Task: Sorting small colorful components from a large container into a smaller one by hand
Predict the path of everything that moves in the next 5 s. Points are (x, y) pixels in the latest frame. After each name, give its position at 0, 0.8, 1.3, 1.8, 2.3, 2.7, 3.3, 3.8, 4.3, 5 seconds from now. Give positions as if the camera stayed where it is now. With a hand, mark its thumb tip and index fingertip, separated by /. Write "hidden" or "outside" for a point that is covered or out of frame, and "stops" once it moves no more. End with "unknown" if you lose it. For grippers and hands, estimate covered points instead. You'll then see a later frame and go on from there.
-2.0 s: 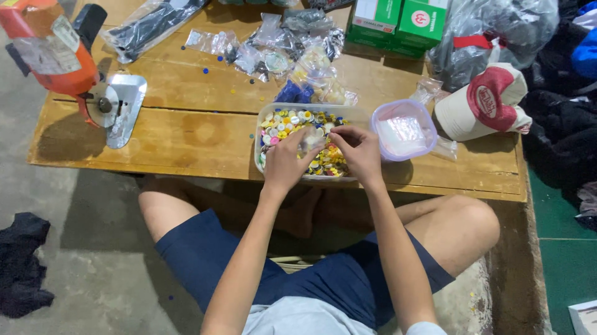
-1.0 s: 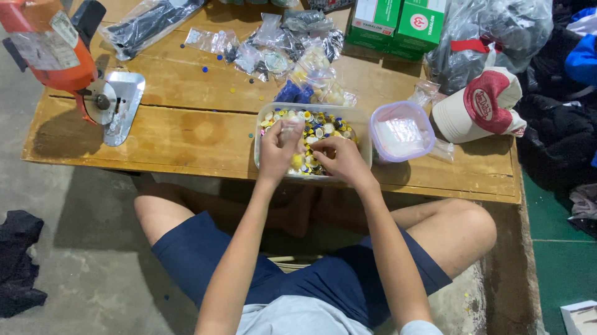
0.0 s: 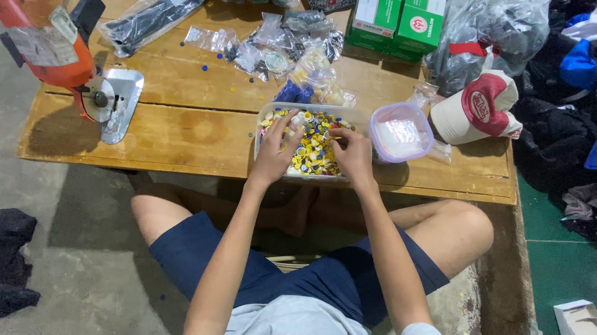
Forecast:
small clear plastic zip bag: (294, 129) (297, 136) (295, 135) (297, 136) (305, 140) (305, 146) (307, 146) (300, 143) (282, 130) (291, 135)
left hand: (302, 129)/(297, 109) (310, 139)/(308, 120) (305, 131)/(304, 118) (307, 133)/(304, 120) (317, 150)/(312, 125) (318, 156)/(317, 128) (317, 151)/(320, 130) (314, 146)/(314, 127) (287, 123)/(289, 107) (303, 132)/(302, 120)
right hand: (333, 141)/(329, 130) (315, 147)/(309, 141) (332, 133)/(324, 126) (317, 161)/(309, 154) (324, 138)/(325, 131) (323, 141)/(318, 131) (325, 139)/(322, 133) (328, 135)/(323, 131) (318, 143)/(321, 136) (311, 149)/(309, 139)

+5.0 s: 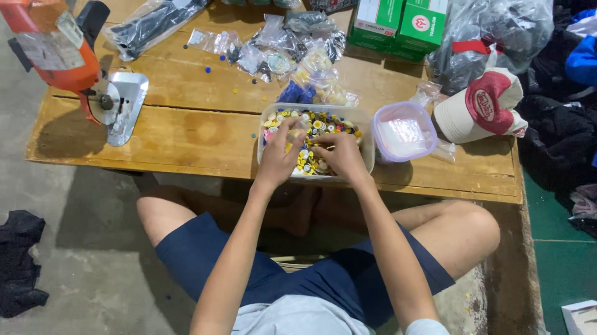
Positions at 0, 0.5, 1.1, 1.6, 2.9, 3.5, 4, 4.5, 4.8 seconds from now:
small clear plastic zip bag: (294, 135) (304, 139) (305, 142) (304, 144) (303, 146) (303, 146) (284, 131) (283, 129) (285, 124)
left hand: (306, 132)/(305, 121) (316, 140)/(312, 123) (310, 151)/(311, 126) (310, 152)/(311, 119) (313, 158)/(313, 131) (318, 153)/(311, 130) (296, 124)/(300, 123) (277, 128)/(286, 117) (288, 127)/(287, 115)
right hand: (314, 149)/(311, 139) (325, 147)/(321, 137) (323, 148)/(319, 134) (313, 151)/(310, 140) (323, 143)/(312, 131) (322, 126)/(313, 120) (331, 125)/(327, 122) (308, 149)/(308, 146) (316, 145)/(308, 143)

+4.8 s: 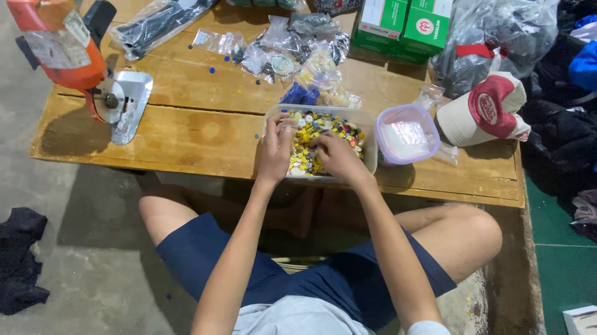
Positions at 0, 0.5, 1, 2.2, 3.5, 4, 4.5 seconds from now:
small clear plastic zip bag: (286, 127) (284, 124) (288, 126) (300, 143) (303, 146) (295, 142) (290, 132)
left hand: (289, 129)/(289, 117) (285, 124)/(287, 116) (290, 128)/(293, 118) (309, 145)/(309, 133) (320, 156)/(313, 131) (312, 137)/(306, 130) (285, 124)/(302, 125)
right hand: (317, 147)/(309, 145) (319, 144)/(316, 135) (321, 144)/(313, 141) (311, 147)/(310, 140) (319, 140)/(313, 132) (333, 142)/(328, 126) (332, 142)/(329, 134)

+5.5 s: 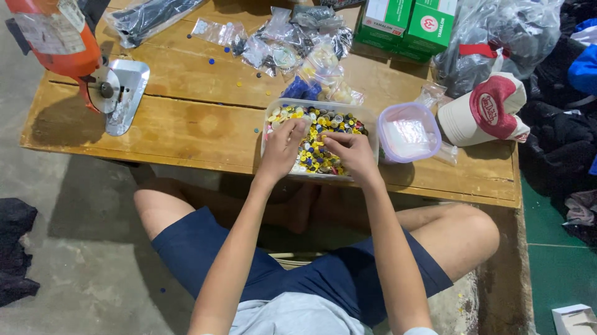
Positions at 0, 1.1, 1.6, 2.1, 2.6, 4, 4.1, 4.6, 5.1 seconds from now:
left hand: (304, 124)/(311, 128) (323, 145)/(316, 127) (303, 122)/(310, 119) (301, 121)/(310, 120) (302, 119)/(312, 119) (303, 123)/(311, 125) (304, 124)/(311, 126) (304, 122)/(312, 124) (319, 142)/(314, 125)
right hand: (321, 139)/(320, 132) (326, 136)/(318, 125) (331, 130)/(328, 121) (322, 144)/(318, 132) (322, 138)/(319, 129) (318, 140)/(316, 128) stops

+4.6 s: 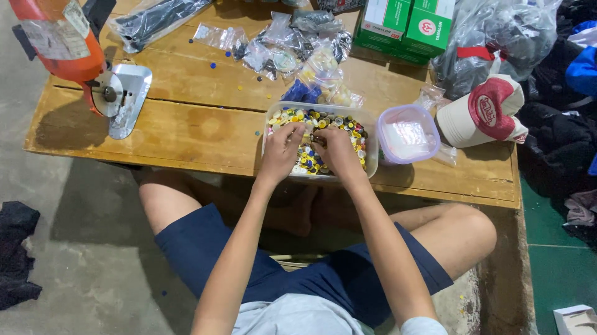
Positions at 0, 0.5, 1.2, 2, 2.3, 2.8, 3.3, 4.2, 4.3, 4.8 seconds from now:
small clear plastic zip bag: (301, 132) (300, 141) (302, 140) (299, 140) (300, 141) (299, 140) (302, 141) (309, 145) (308, 145) (306, 141)
left hand: (304, 124)/(312, 126) (319, 144)/(313, 127) (317, 146)/(315, 130) (312, 141)/(312, 130) (311, 142)/(311, 131) (307, 142)/(313, 128) (312, 145)/(316, 134) (317, 154)/(320, 132) stops
right hand: (316, 143)/(313, 134) (314, 140)/(317, 133) (318, 146)/(313, 134) (319, 143)/(316, 133) (314, 146)/(313, 137) (324, 144)/(317, 135) (315, 143)/(315, 133) (326, 142)/(319, 131) (332, 140)/(321, 124) (322, 138)/(319, 120)

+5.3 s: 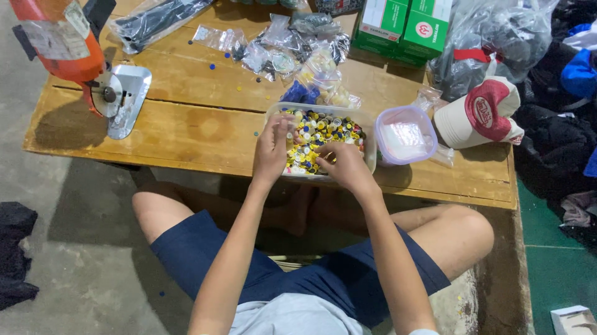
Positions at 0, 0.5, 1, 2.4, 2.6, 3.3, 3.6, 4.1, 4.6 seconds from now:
small clear plastic zip bag: (285, 126) (292, 129) (303, 139) (308, 148) (307, 148) (309, 147) (305, 148) (305, 148) (302, 138)
left hand: (286, 120)/(296, 118) (309, 132)/(298, 120) (317, 150)/(305, 126) (310, 160)/(314, 135) (310, 160)/(315, 135) (312, 159)/(314, 134) (314, 156)/(312, 140) (311, 160)/(314, 138) (311, 146)/(306, 129)
right hand: (318, 159)/(315, 153) (312, 160)/(308, 154) (323, 141)/(321, 132) (323, 148)/(318, 140) (325, 146)/(320, 137) (328, 144)/(323, 138) (325, 147)/(321, 139) (317, 151)/(317, 141) (333, 142)/(337, 128)

